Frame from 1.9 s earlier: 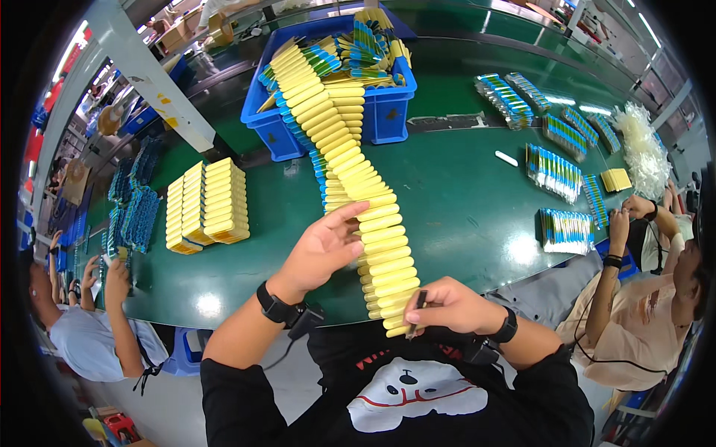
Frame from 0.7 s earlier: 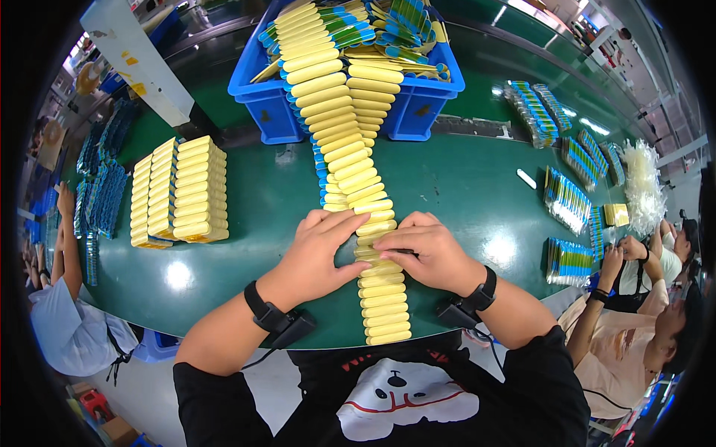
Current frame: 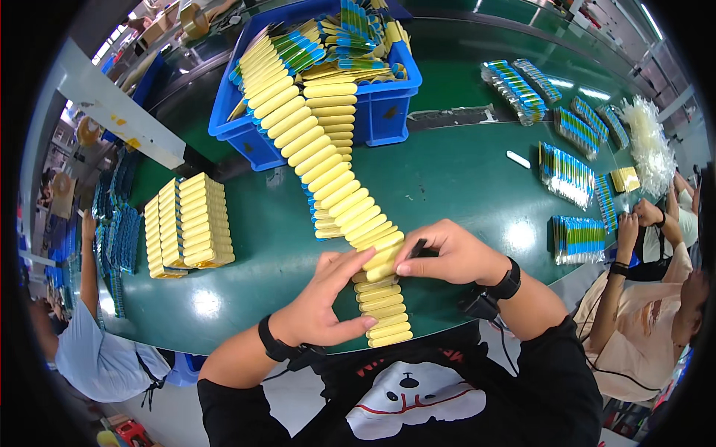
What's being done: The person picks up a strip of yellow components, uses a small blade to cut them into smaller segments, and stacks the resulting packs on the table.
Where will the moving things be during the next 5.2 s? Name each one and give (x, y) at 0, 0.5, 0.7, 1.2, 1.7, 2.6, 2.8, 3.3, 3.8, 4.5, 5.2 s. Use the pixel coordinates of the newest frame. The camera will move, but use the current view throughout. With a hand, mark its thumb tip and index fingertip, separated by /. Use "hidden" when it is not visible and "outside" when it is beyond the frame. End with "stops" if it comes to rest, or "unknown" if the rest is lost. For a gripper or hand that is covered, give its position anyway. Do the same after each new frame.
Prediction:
long strip of yellow packets: (321, 171) (322, 180) (322, 184) (338, 182) (336, 176) (303, 151) (305, 157) (319, 169) (322, 166) (317, 160) (319, 159)
small black blade: (413, 254) (421, 278) (407, 302) (397, 323) (411, 256) (359, 205) (360, 209) (392, 230) (361, 246) (367, 222) (351, 243)
left hand: (368, 322)/(375, 257) (360, 314)/(361, 250) (354, 291)/(335, 225) (363, 275)/(357, 221) (356, 270)/(351, 214) (318, 258)/(308, 200) (322, 262)/(312, 203) (338, 275)/(327, 212) (337, 276)/(330, 210) (331, 264)/(325, 198) (332, 269)/(325, 201)
right hand: (402, 272)/(396, 269) (401, 301)/(394, 293) (402, 318)/(397, 316) (393, 337)/(396, 338) (401, 273)/(395, 275) (350, 208)/(343, 215) (351, 212)/(345, 220) (380, 239)/(370, 237) (352, 253)/(344, 242) (350, 232)/(344, 225) (340, 252)/(330, 241)

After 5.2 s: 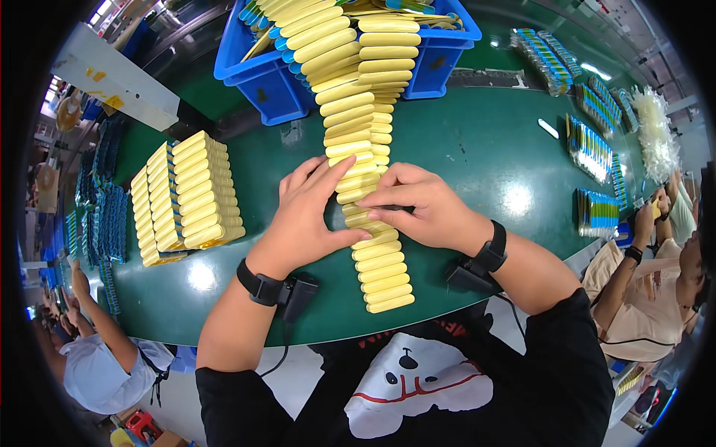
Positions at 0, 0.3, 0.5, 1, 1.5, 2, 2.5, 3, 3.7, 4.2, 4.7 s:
long strip of yellow packets: (346, 112) (344, 109) (341, 97) (346, 108) (335, 125) (337, 114) (332, 106) (307, 82) (332, 120) (337, 130) (325, 94)
small black blade: (388, 208) (395, 197) (410, 183) (410, 226) (402, 290) (406, 196) (393, 201) (422, 183) (417, 306) (418, 297) (389, 211)
left hand: (361, 238)/(354, 159) (359, 238)/(351, 159) (359, 236)/(348, 156) (380, 287)/(388, 206) (359, 233)/(350, 167) (363, 225)/(355, 157) (362, 222)/(348, 149) (368, 236)/(350, 158) (366, 229)/(347, 155) (366, 224)/(350, 161) (365, 227)/(354, 161)
right hand: (375, 218)/(364, 207) (384, 207)/(375, 197) (401, 193)/(393, 184) (402, 236)/(393, 235) (397, 305)/(398, 308) (391, 214)/(380, 203) (383, 210)/(373, 200) (409, 197)/(400, 191) (419, 322)/(414, 323) (416, 310)/(420, 311) (375, 219)/(364, 209)

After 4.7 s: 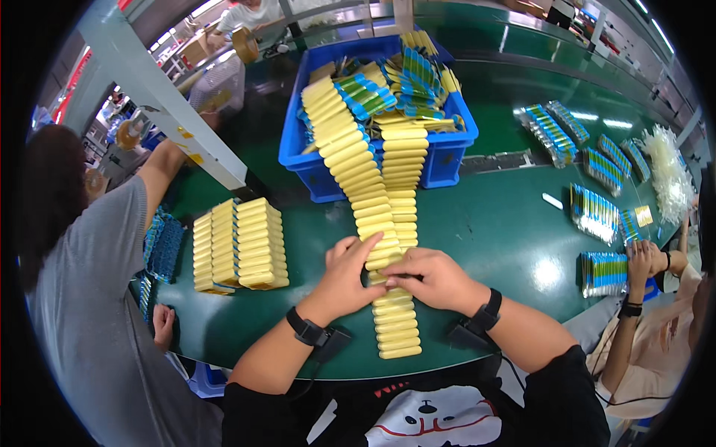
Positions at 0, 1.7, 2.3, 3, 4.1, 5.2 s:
long strip of yellow packets: (360, 179) (364, 202) (366, 209) (365, 195) (355, 209) (366, 193)
small black blade: (405, 276) (424, 341) (413, 342) (408, 275) (417, 346) (406, 276)
left hand: (386, 289)/(381, 235) (386, 289)/(373, 233) (386, 296)/(379, 249) (385, 298)/(377, 240) (380, 299)/(363, 237) (389, 301)/(383, 241)
right hand: (393, 282)/(385, 273) (419, 352)/(419, 357) (410, 353)/(412, 357) (396, 282)/(386, 272) (413, 356)/(412, 358) (393, 282)/(384, 273)

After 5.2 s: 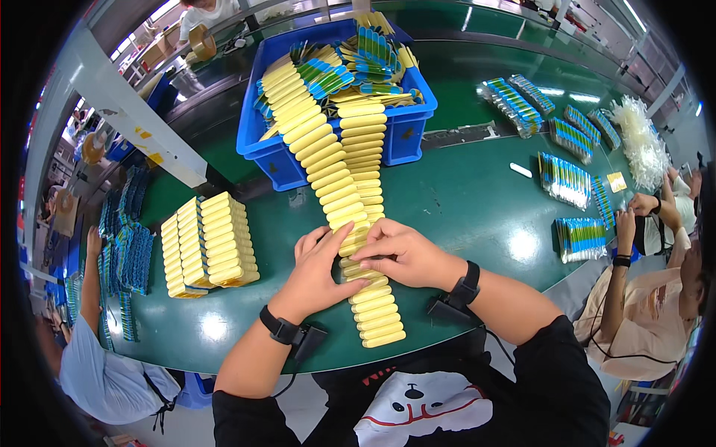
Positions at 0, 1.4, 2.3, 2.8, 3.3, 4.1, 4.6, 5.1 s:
long strip of yellow packets: (330, 179) (334, 188) (318, 164) (322, 184) (332, 190) (321, 155) (329, 192) (338, 185)
small black blade: (378, 258) (405, 332) (401, 240) (400, 300) (414, 328) (402, 237) (410, 295) (400, 324)
right hand: (366, 266)/(355, 257) (404, 342)/(404, 345) (391, 250)/(381, 242) (394, 308)/(389, 310) (407, 337)/(407, 340) (390, 248)/(382, 241) (404, 306)/(399, 309) (401, 337)/(403, 339)

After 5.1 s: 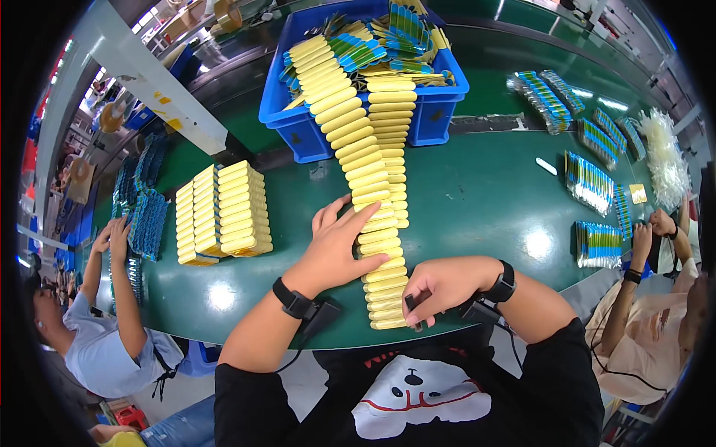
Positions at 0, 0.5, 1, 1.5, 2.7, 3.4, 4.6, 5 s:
long strip of yellow packets: (361, 162) (357, 155) (345, 128) (346, 161) (337, 132) (341, 170) (333, 125) (350, 155)
small black blade: (412, 310) (398, 236) (423, 211) (414, 303) (421, 216) (410, 311) (426, 216) (420, 273)
left hand: (382, 261)/(379, 204) (384, 262)/(373, 197) (382, 264)/(368, 195) (382, 255)/(363, 189) (382, 259)/(372, 195) (379, 256)/(365, 191) (388, 257)/(379, 188) (392, 284)/(391, 214)
right hand: (411, 323)/(413, 325) (389, 243)/(378, 232) (413, 221)/(405, 215) (411, 314)/(408, 318) (407, 225)/(401, 218) (409, 325)/(408, 327) (413, 226)/(405, 221) (413, 283)/(410, 285)

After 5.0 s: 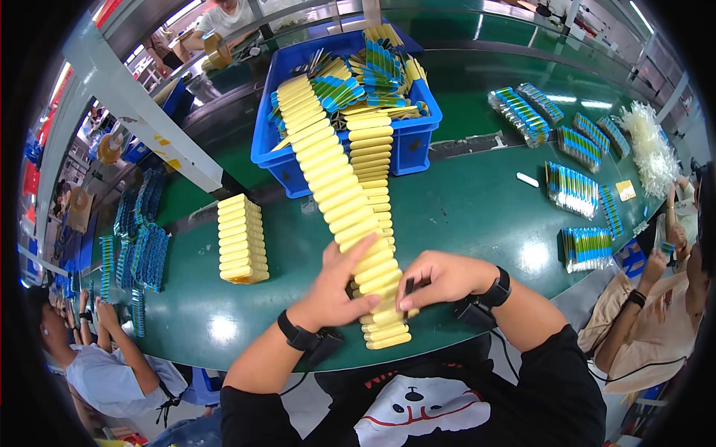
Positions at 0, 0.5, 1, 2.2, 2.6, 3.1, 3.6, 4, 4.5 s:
long strip of yellow packets: (336, 188) (345, 191) hidden (347, 193) (345, 191) (333, 169) (339, 185) (347, 195) (345, 205)
small black blade: (408, 293) (403, 324) (388, 259) (407, 326) (410, 264) (401, 247) (407, 276) (407, 330) (410, 347)
left hand: (382, 304)/(377, 240) (372, 287)/(366, 232) unknown
right hand: (402, 302)/(400, 305) (400, 335)/(405, 340) (378, 264)/(368, 256) (402, 337)/(405, 341) (396, 283)/(388, 284) (391, 254)/(383, 248) (399, 284)/(396, 289) (403, 340)/(403, 342) (412, 363)/(414, 363)

